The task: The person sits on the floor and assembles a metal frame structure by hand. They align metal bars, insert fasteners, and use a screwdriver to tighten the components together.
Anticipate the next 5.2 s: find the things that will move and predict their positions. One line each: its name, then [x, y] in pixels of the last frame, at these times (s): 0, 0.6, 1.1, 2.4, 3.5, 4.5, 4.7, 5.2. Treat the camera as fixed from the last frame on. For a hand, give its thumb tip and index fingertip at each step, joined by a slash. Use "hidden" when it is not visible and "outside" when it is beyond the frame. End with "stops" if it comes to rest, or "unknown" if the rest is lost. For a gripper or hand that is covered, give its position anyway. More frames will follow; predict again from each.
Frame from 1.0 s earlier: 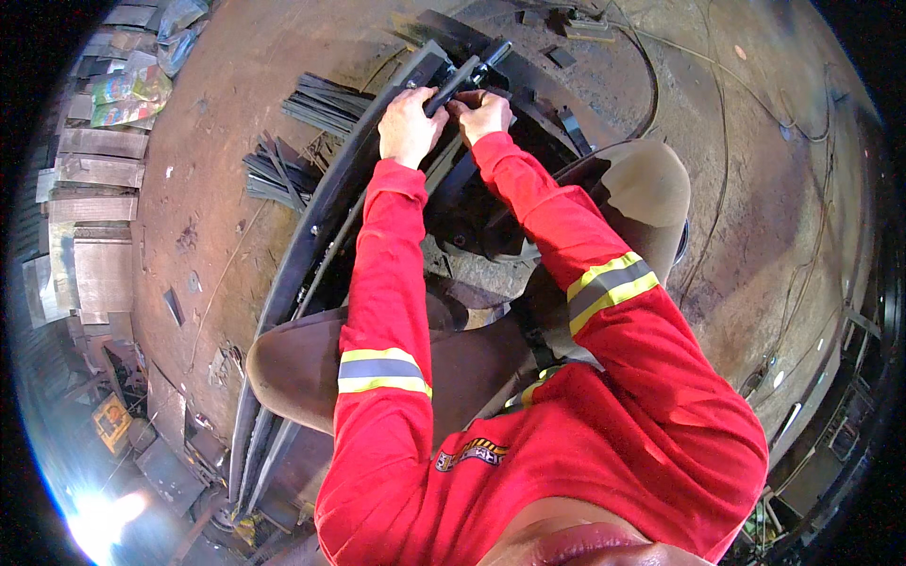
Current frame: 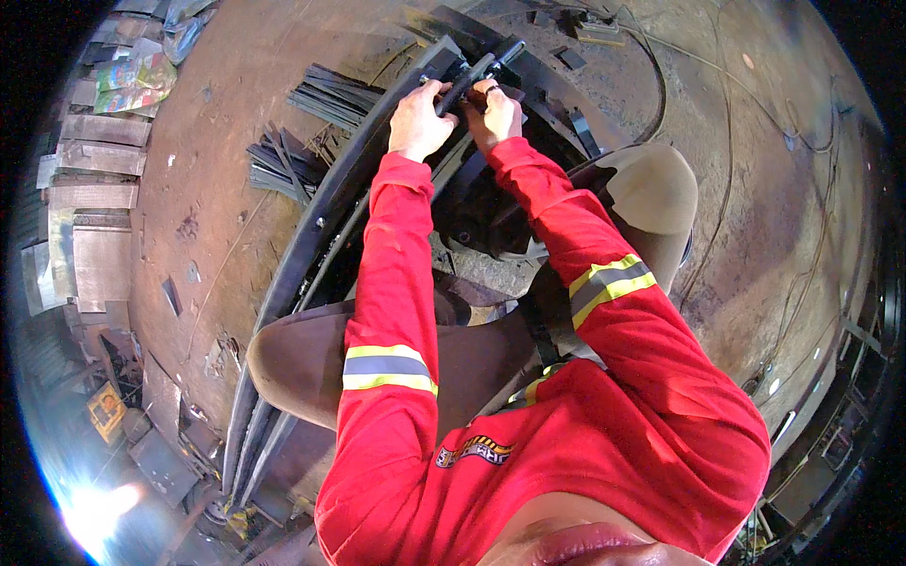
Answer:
left hand: [450, 115]/[447, 85] [456, 115]/[448, 86] [450, 116]/[445, 85] [447, 116]/[442, 86] [449, 115]/[442, 90] [314, 266]/[296, 280] [311, 268]/[295, 277] [382, 260]/[362, 257]
right hand: [465, 103]/[474, 91] [469, 96]/[478, 89] [465, 95]/[460, 99] [466, 96]/[461, 103] [464, 90]/[462, 103] [479, 87]/[480, 87] [450, 103]/[450, 110] [374, 254]/[391, 247]

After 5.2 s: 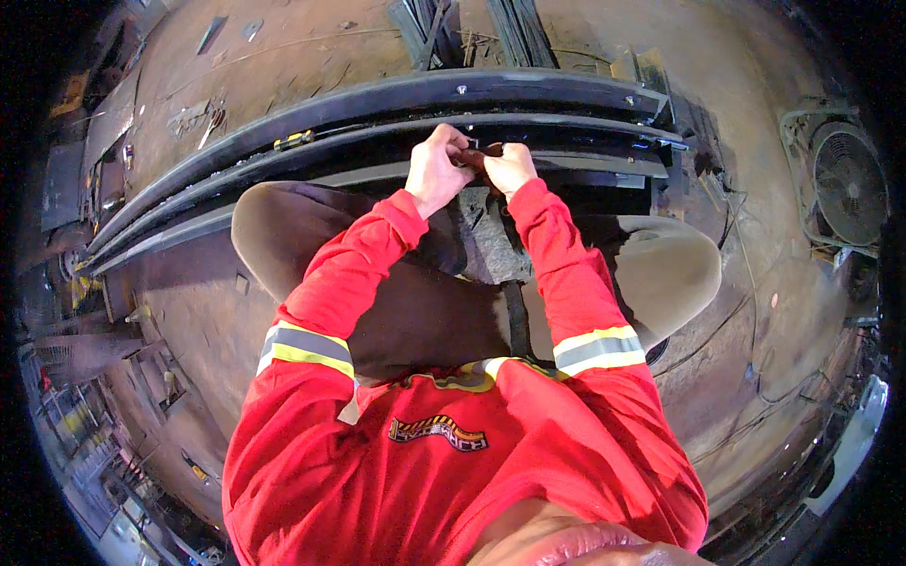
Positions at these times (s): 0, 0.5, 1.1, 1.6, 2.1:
left hand: [472, 165]/[459, 147] [467, 164]/[452, 155] [471, 159]/[457, 159] [480, 151]/[456, 156] [453, 137]/[447, 152]
right hand: [462, 154]/[475, 163] [459, 149]/[478, 151] [462, 144]/[472, 150] [479, 163]/[483, 143] [460, 151]/[466, 144]

